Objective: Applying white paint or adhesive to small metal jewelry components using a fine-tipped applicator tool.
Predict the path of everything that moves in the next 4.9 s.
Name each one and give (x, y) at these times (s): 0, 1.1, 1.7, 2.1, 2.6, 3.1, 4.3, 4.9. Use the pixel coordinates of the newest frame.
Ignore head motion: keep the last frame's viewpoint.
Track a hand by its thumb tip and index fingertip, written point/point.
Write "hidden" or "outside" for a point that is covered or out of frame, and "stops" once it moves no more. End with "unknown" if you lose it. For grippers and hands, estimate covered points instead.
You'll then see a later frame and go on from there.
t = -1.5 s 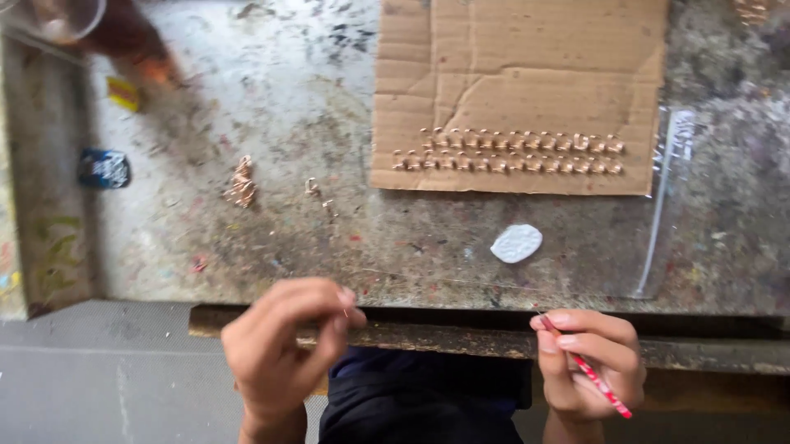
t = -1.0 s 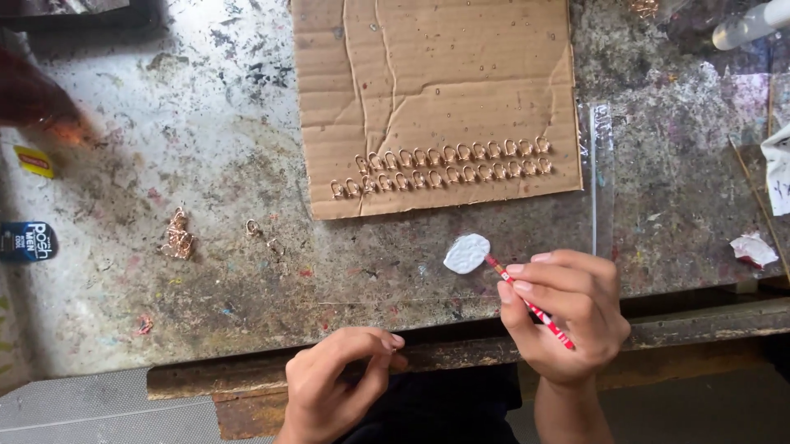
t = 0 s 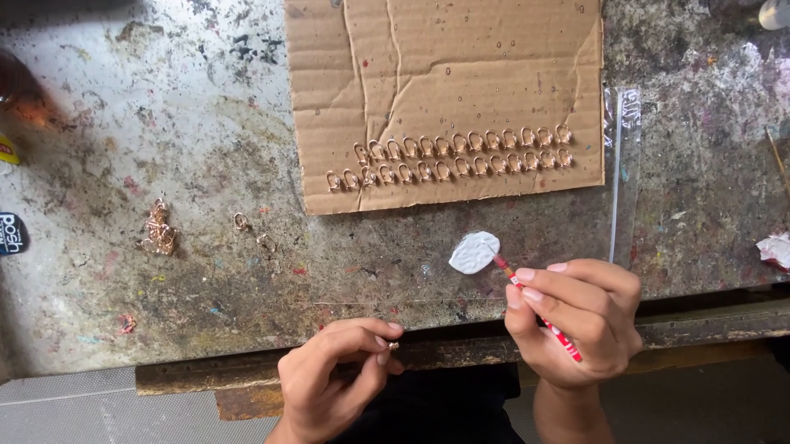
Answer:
red and white fine-tipped applicator: (537, 307) (548, 312) (470, 374) (455, 372) stops
small rose-gold earring: (393, 345) (391, 342) (387, 329) stops
left hand: (384, 346)/(379, 350) (381, 338)/(376, 338) (374, 328)/(371, 328) stops
right hand: (515, 282)/(529, 299) (530, 295)/(550, 304) (426, 355)/(436, 366) (411, 345)/(422, 352) (412, 346)/(422, 349) stops

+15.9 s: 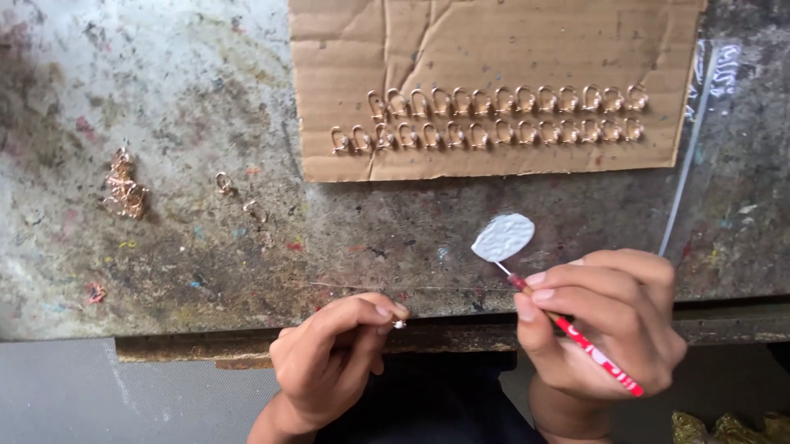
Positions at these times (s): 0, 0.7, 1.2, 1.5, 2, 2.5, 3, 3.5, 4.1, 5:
red and white fine-tipped applicator: (570, 329) (523, 380) (484, 375) (486, 380) (589, 405) (590, 393) (593, 391) (599, 390) (600, 389) (569, 338)
small rose-gold earring: (399, 323) (399, 326) (399, 326) (399, 325) (358, 349) (353, 105) stops
left hand: (378, 316)/(381, 320) (377, 316)/(382, 319) (380, 320)/(380, 315) (378, 321)/(378, 314) (330, 352)/(330, 356) (344, 84)/(352, 89) (335, 79)/(354, 88) (318, 64)/(319, 75) (237, 234)/(240, 223) (402, 352)/(417, 356)
right hand: (528, 291)/(541, 297) (474, 363)/(481, 360) (429, 344)/(445, 348) (432, 350)/(447, 349) (554, 378)/(584, 385) (545, 359)/(565, 360) (547, 358)/(567, 357) (554, 358)/(573, 355) (553, 353)/(592, 357) (528, 294)/(549, 319)

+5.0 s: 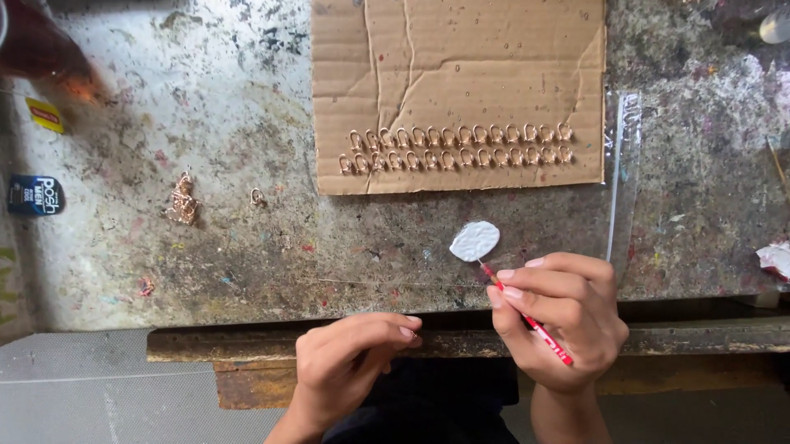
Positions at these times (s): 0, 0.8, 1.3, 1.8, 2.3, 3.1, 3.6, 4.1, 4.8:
red and white fine-tipped applicator: (526, 313) (514, 313) (506, 312) (503, 309) (476, 351) (462, 344) stops
small rose-gold earring: hidden (401, 329) (402, 328) (401, 322) (404, 313) stops
left hand: (393, 335)/(405, 338) (392, 327)/(388, 326) (393, 323)/(388, 321) (391, 316)/(386, 315) (386, 310)/(384, 307) stops
right hand: (493, 281)/(509, 298) (485, 284)/(495, 297) (478, 287)/(489, 299) (475, 285)/(486, 298) (430, 330)/(436, 341) (418, 322)/(428, 323) stops

